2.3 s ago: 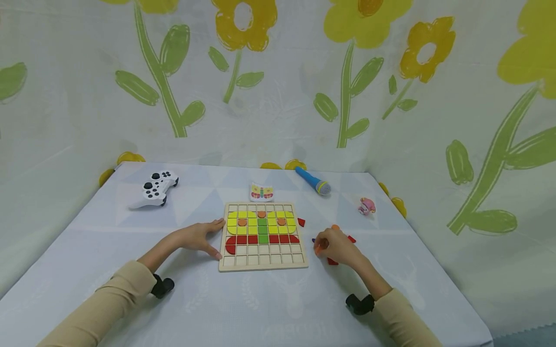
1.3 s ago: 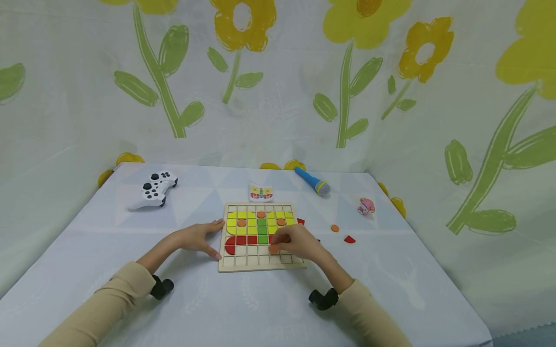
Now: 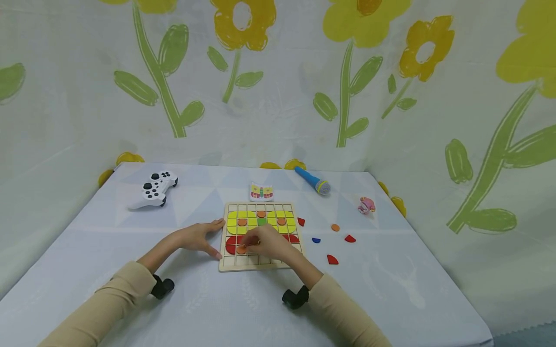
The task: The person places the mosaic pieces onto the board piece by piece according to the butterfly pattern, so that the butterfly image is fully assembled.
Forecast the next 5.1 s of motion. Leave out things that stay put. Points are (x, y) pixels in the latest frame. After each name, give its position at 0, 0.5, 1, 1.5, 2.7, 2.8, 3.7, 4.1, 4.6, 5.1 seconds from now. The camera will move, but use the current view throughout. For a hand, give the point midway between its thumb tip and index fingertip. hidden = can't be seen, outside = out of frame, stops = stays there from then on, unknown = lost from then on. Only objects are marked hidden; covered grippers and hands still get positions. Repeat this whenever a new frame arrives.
red quarter-circle mosaic piece: (332, 259) (332, 259) (332, 259) (332, 259) (327, 257) (321, 255) (262, 246) (252, 247) stops
right hand: (240, 249) (263, 252) (296, 257) (325, 262) (324, 256) (318, 253) (260, 245) (250, 247) (249, 250) (256, 246)

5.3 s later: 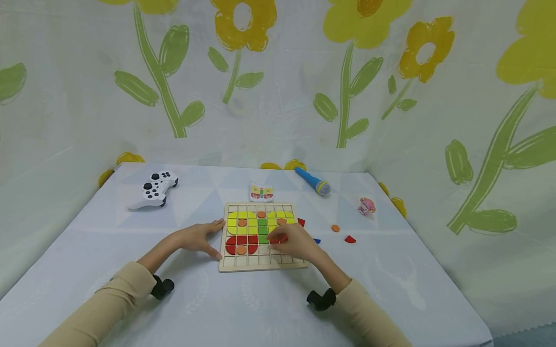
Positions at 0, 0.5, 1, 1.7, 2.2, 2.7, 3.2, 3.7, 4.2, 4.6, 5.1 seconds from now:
blue semicircle mosaic piece: (317, 241) (317, 241) (317, 241) (314, 242) (296, 240) (268, 246) (263, 247) stops
right hand: (267, 245) (298, 243) (316, 241) (313, 244) (296, 241) (267, 245) (260, 249) (262, 247) (284, 237) (296, 227) (299, 225)

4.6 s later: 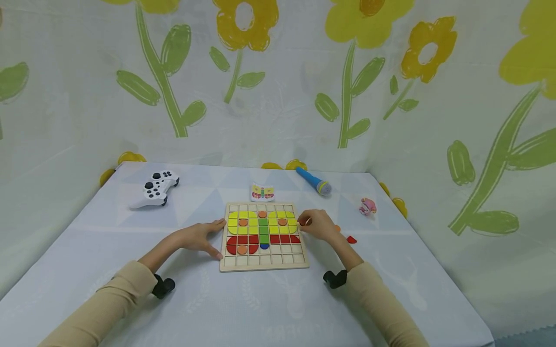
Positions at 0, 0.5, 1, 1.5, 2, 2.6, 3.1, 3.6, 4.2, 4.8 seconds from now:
red quarter-circle mosaic piece: (302, 223) (303, 223) (306, 228) (291, 233) (278, 246) stops
right hand: (297, 227) (300, 225) (303, 229) (290, 233) (275, 244) (273, 249) (281, 243) (314, 234) (333, 231) (331, 233)

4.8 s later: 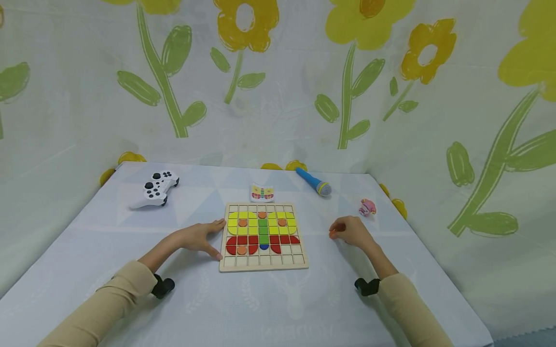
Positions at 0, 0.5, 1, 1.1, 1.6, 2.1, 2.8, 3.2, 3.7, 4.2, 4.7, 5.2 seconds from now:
orange round mosaic piece: (333, 234) (314, 238) (294, 245) (291, 246) (286, 249) stops
red quarter-circle mosaic piece: (351, 240) (351, 240) (351, 240) (351, 240) (351, 240) (351, 240) hidden hidden (351, 239) (349, 240) (336, 235) (320, 239)
right hand: (330, 234) (311, 237) (290, 243) (287, 244) (283, 248) (283, 250) (318, 243) (342, 239) (349, 241) (348, 242) (336, 236) (318, 237)

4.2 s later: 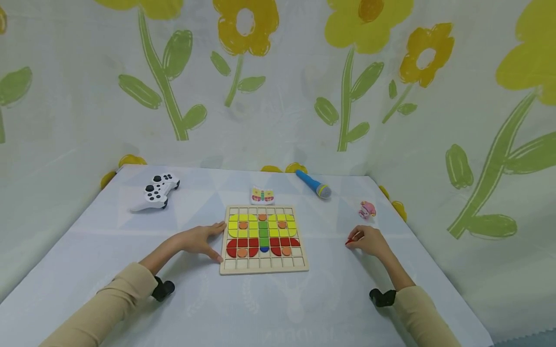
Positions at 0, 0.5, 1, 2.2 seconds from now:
red quarter-circle mosaic piece: (349, 242) (336, 238) (320, 241) (296, 250)
right hand: (348, 244) (336, 238) (318, 239) (295, 249)

